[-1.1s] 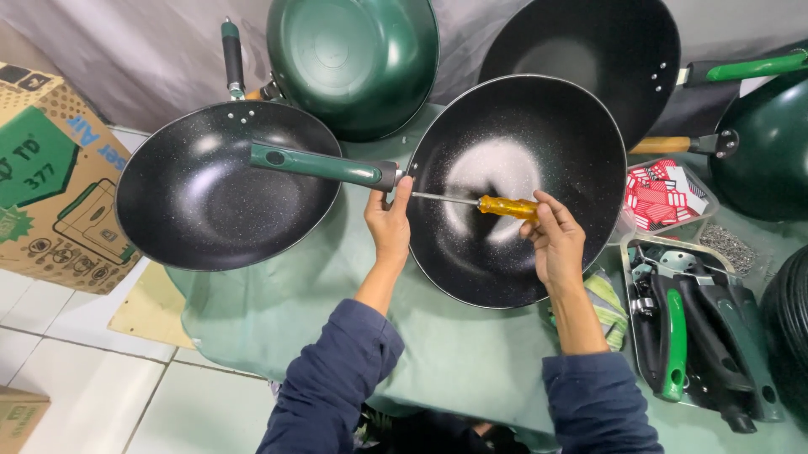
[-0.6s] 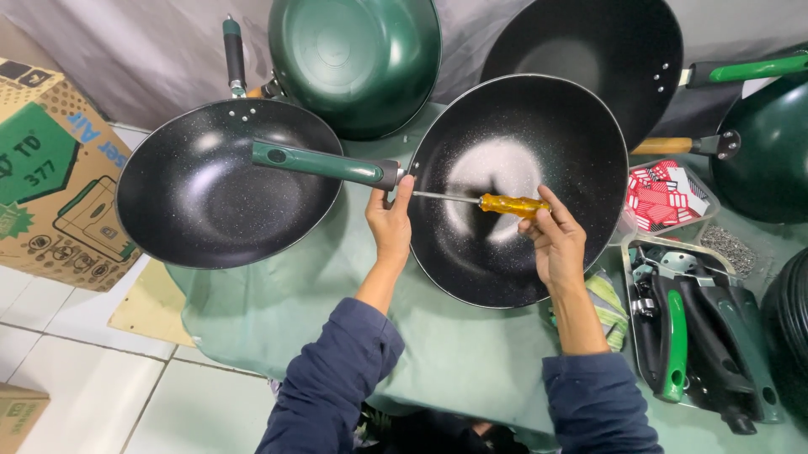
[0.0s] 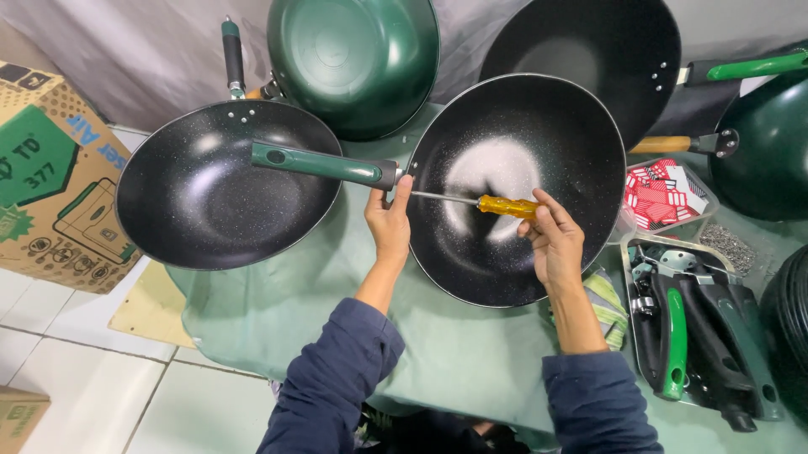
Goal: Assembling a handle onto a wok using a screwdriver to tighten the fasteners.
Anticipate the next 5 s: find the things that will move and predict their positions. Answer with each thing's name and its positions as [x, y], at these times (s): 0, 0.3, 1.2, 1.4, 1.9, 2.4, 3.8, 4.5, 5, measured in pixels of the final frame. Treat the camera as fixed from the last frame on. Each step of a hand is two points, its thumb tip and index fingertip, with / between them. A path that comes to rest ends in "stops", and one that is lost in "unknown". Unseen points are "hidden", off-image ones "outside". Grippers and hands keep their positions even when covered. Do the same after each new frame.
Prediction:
black speckled wok with dark green handle: [515, 190] [514, 190] [512, 190] [511, 190] [512, 192] [511, 195] [512, 211] [481, 260] [465, 287]
yellow-handled screwdriver: [495, 206] [493, 208] [679, 325] [659, 327] [616, 304] hidden hidden hidden hidden
left hand: [408, 179]/[399, 168] [409, 179]/[398, 167] [408, 179]/[398, 165] [406, 178]/[396, 166] [406, 179]/[397, 167] [406, 181]/[394, 169] [429, 235]/[393, 212] [383, 248]/[387, 234] [404, 193]/[412, 173]
right hand: [541, 207]/[537, 193] [539, 207]/[532, 196] [737, 364]/[736, 364] [698, 362]/[706, 361] [605, 338]/[607, 328] [584, 274]/[589, 258] [615, 237]/[610, 247] [611, 254]/[605, 245] [566, 265]/[558, 266]

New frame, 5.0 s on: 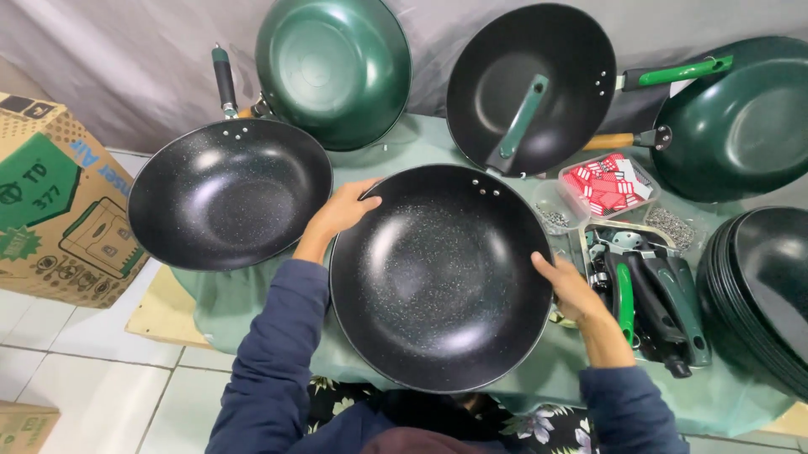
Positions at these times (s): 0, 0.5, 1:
black speckled wok with dark green handle: [442, 277] [434, 225] [424, 203]
left hand: [382, 197]/[388, 179] [349, 244]/[357, 212] [366, 232]/[367, 218]
right hand: [528, 252]/[523, 253] [495, 277]/[501, 261] [458, 262]/[470, 251]

